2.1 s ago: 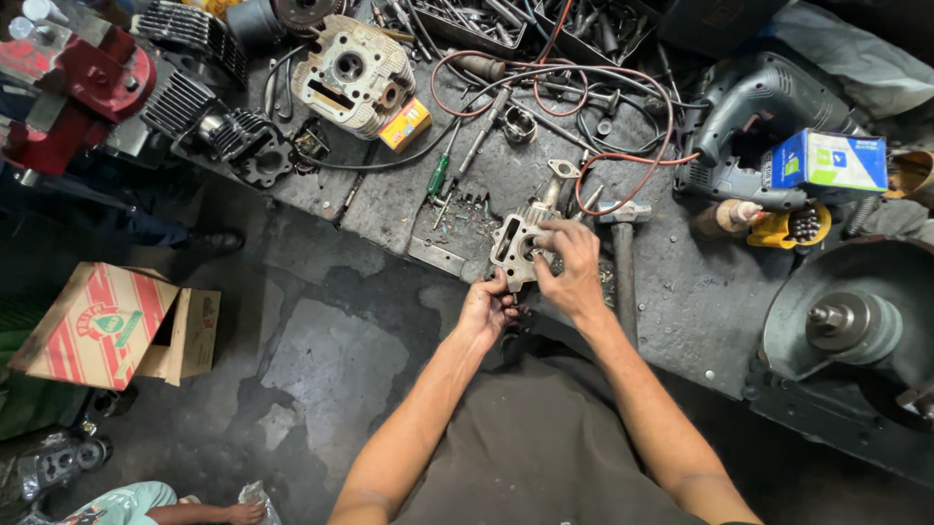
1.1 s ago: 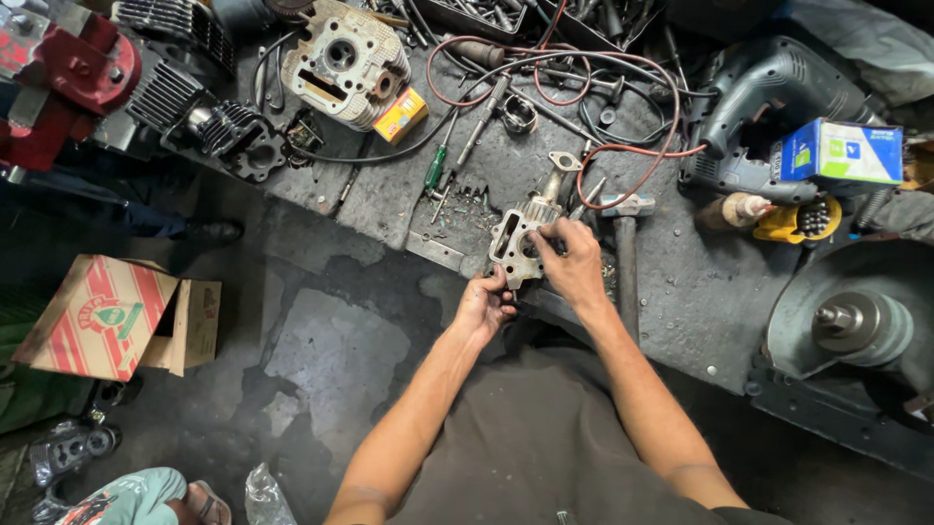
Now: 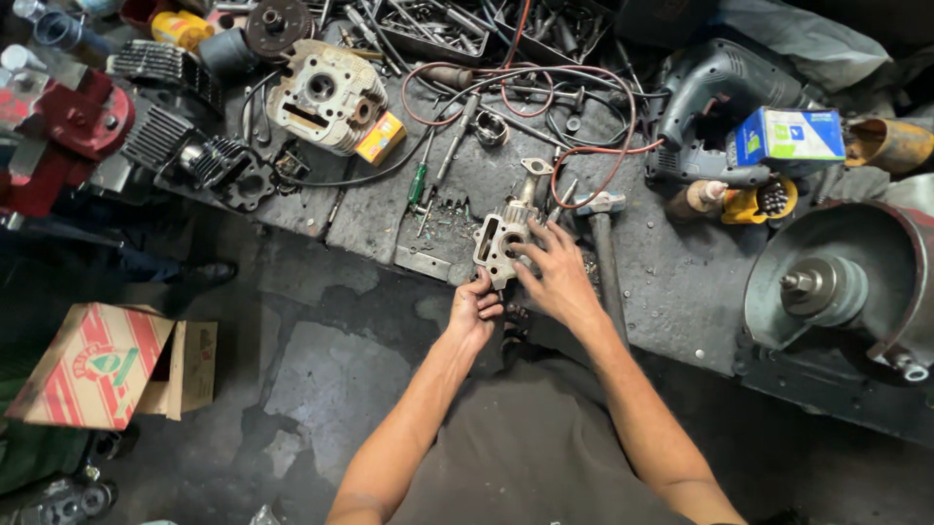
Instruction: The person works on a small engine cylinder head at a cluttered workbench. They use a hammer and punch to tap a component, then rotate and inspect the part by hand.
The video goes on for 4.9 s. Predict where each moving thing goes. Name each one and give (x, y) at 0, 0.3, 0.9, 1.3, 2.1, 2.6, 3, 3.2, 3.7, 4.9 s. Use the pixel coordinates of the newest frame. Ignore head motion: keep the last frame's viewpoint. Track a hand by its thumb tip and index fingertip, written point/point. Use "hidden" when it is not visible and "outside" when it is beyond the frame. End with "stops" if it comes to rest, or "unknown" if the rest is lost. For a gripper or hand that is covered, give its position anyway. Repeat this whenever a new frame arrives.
right hand: (516, 267)/(514, 248) (516, 265)/(515, 250) (517, 267)/(517, 245) (512, 261)/(511, 252) (511, 265)/(515, 247) (511, 264)/(515, 249) (505, 258)/(515, 242) (601, 166)/(616, 152) (523, 234)/(534, 222) (513, 271)/(519, 263)

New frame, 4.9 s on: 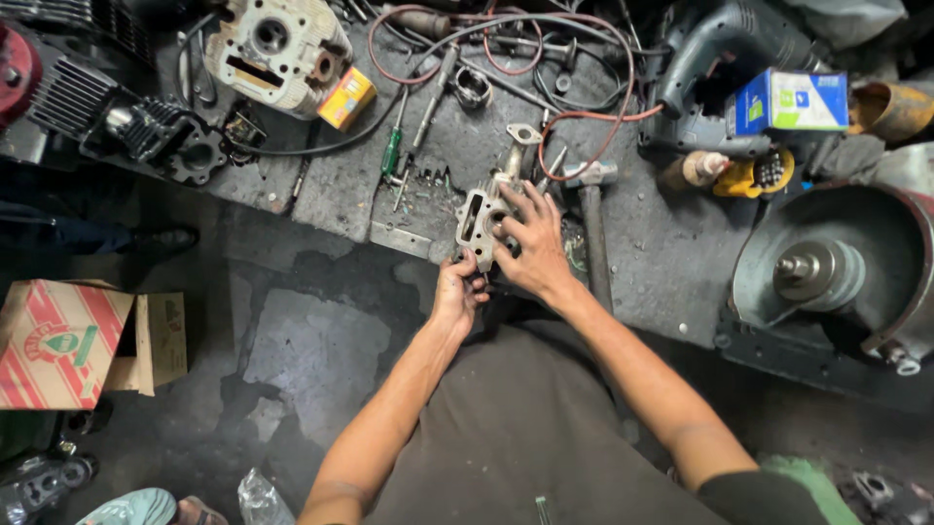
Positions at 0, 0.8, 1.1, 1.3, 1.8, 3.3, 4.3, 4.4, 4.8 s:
small finned engine cylinder head with intake pipe: (489, 223) (502, 224) (509, 253) (500, 268) (486, 284) (753, 493) (774, 456) (770, 438) (766, 452)
left hand: (472, 249)/(470, 250) (470, 230)/(470, 225) (453, 247)/(479, 248) (446, 249)/(470, 265) (460, 308)/(435, 276) unknown
right hand: (498, 243)/(504, 234) (529, 243)/(543, 208) (559, 223)/(562, 217) (552, 231)/(554, 229) (536, 267)/(537, 254) outside (911, 447)/outside (909, 433)/outside (894, 440)/outside

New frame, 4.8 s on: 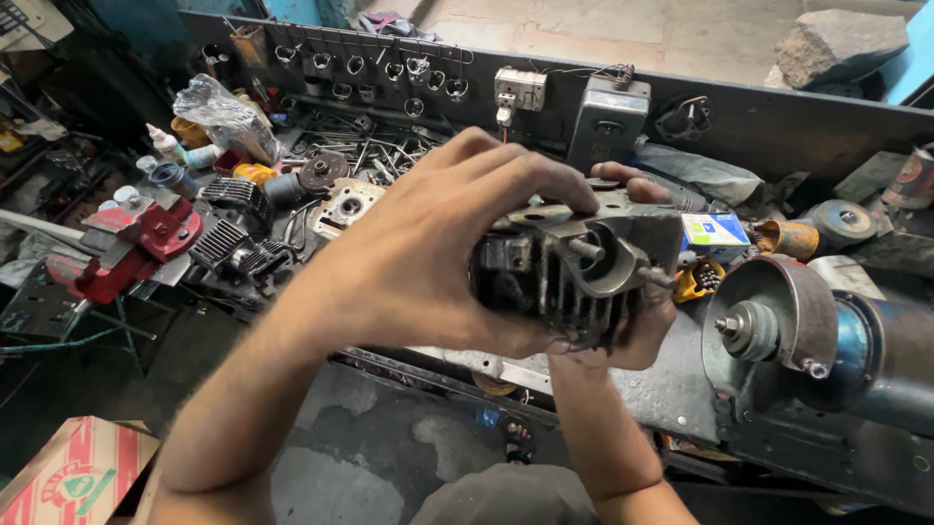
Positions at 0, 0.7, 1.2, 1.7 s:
left hand: (538, 339)/(585, 200) (548, 345)/(591, 202) (530, 341)/(577, 198) (526, 358)/(576, 204)
right hand: (666, 293)/(633, 195) (665, 299)/(638, 204) (654, 294)/(624, 205) (648, 308)/(621, 217)

